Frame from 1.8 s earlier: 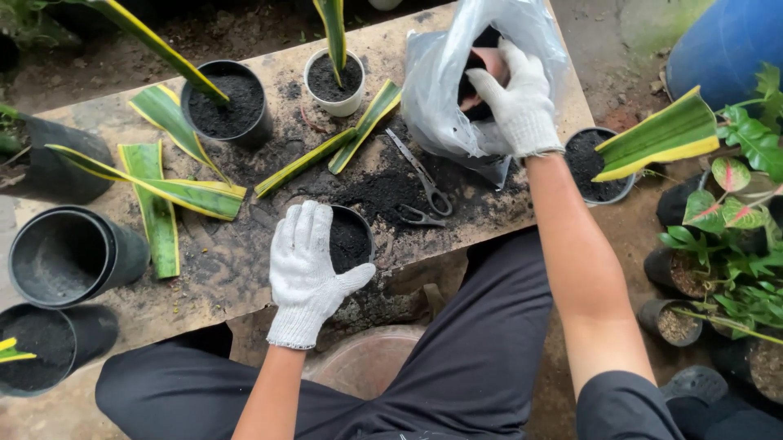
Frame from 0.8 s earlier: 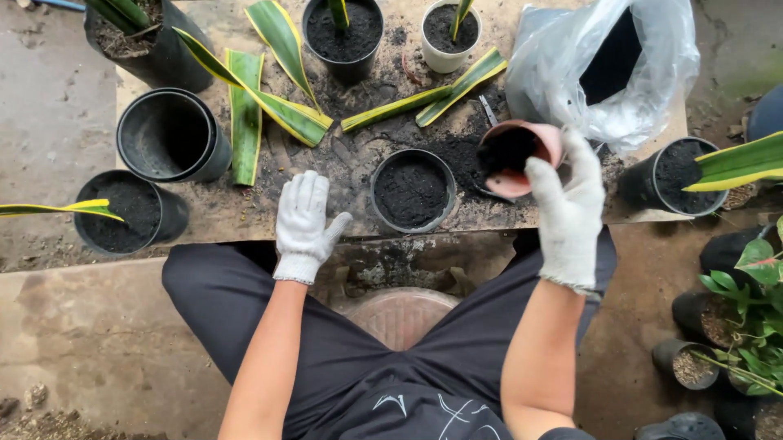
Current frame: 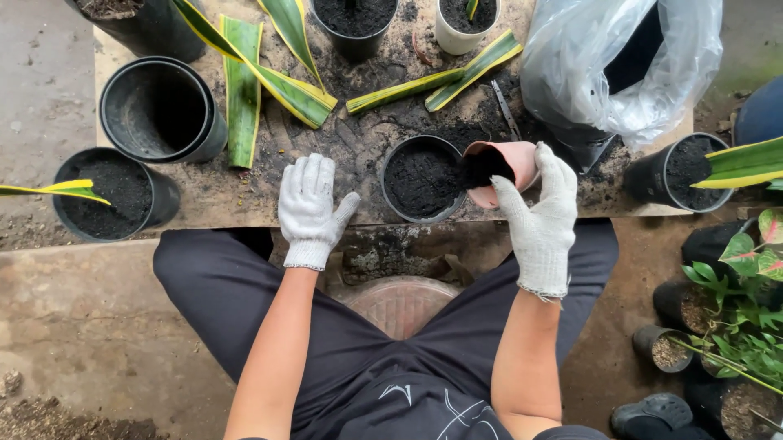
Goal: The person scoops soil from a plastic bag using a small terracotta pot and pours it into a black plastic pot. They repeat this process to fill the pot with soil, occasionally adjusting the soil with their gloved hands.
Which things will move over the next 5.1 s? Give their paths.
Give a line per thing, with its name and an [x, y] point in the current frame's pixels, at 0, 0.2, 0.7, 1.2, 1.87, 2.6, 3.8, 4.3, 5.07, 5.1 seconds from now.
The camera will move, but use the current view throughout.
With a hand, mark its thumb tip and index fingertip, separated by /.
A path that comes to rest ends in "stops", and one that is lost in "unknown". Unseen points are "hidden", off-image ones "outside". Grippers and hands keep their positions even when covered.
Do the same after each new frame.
small terracotta-colored pot: [499, 171] [495, 174] [492, 183] [486, 187] [477, 192] [475, 169] [447, 150] [440, 169] [440, 182] [444, 180]
right hand: [499, 178]/[545, 146] [503, 181]/[544, 150] [501, 190]/[541, 153] [490, 199]/[532, 160] [478, 210]/[516, 164] [471, 182]/[520, 144] [437, 166]/[478, 117] [436, 189]/[471, 136] [431, 206]/[468, 155] [432, 206]/[469, 155]

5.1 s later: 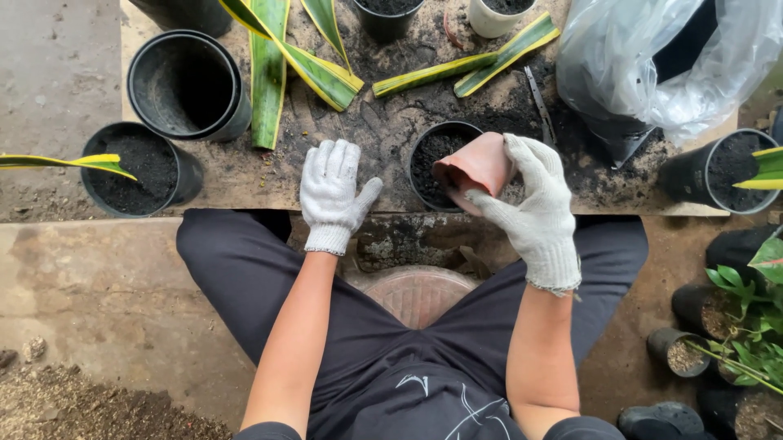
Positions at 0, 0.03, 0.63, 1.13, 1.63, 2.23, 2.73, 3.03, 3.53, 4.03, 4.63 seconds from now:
small terracotta-colored pot: [473, 170] [478, 168] [518, 170] [453, 220] [426, 204] [476, 141] [444, 164] [486, 151] [459, 170] [469, 181] [447, 156]
left hand: [381, 180]/[355, 142] [381, 180]/[355, 142] [379, 181]/[354, 141] [455, 241]/[426, 182] [448, 218]/[428, 184] [437, 243]/[427, 203] [437, 233]/[428, 197] [433, 236]/[428, 198] [431, 237]/[424, 197] [434, 238]/[427, 199] [438, 235]/[435, 200]
right hand: [463, 194]/[505, 142] [464, 194]/[506, 142] [536, 185]/[571, 144] [478, 218]/[472, 171] [459, 262]/[464, 217] [465, 171]/[474, 161] [440, 202]/[436, 194] [488, 186]/[484, 176] [457, 207]/[455, 196] [464, 218]/[463, 207] [443, 192]/[440, 182]

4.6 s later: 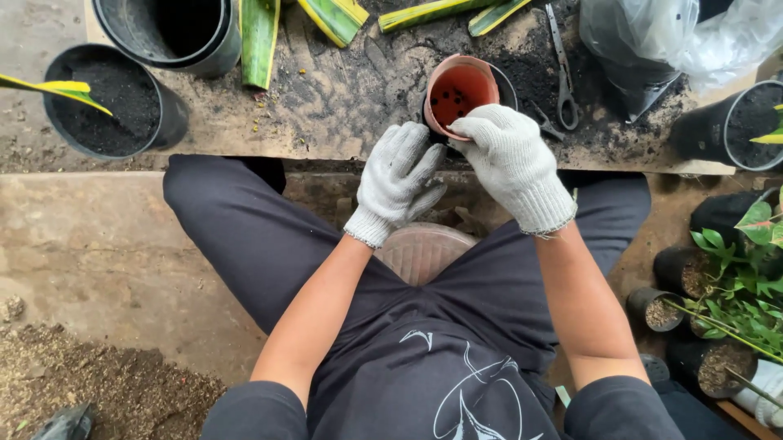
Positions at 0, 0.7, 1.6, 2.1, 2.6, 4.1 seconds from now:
small terracotta-colored pot: [461, 98] [499, 79] [484, 113] [463, 91] [551, 42] [475, 116]
right hand: [453, 139]/[453, 127] [487, 121]/[489, 109] [487, 156]/[477, 144] [455, 133]/[455, 122] [541, 96]/[548, 79] [473, 156]/[470, 146]

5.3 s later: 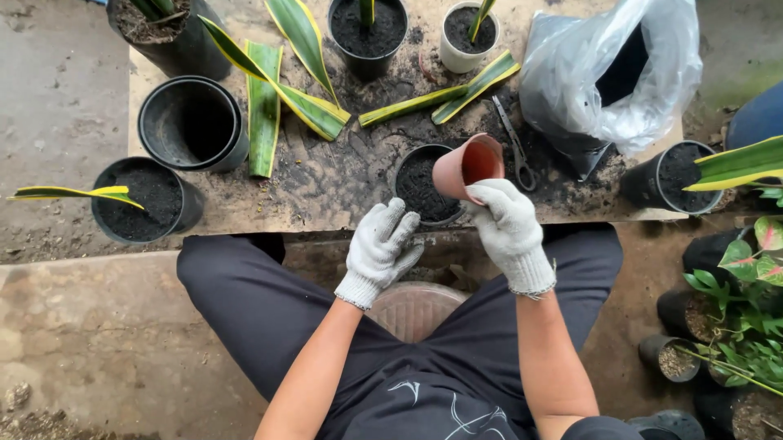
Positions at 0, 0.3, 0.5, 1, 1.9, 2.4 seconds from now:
small terracotta-colored pot: [469, 169] [445, 167] [492, 158] [447, 167] [568, 166] [474, 211]
left hand: [425, 243]/[419, 217] [424, 244]/[419, 218] [424, 244]/[418, 217] [424, 241]/[417, 216] [399, 234]/[372, 195] [462, 227]/[425, 168]
right hand: [467, 203]/[467, 190] [440, 198]/[439, 187] [486, 193]/[488, 179] [434, 198]/[440, 192] [552, 196]/[566, 187] [468, 245]/[472, 236]

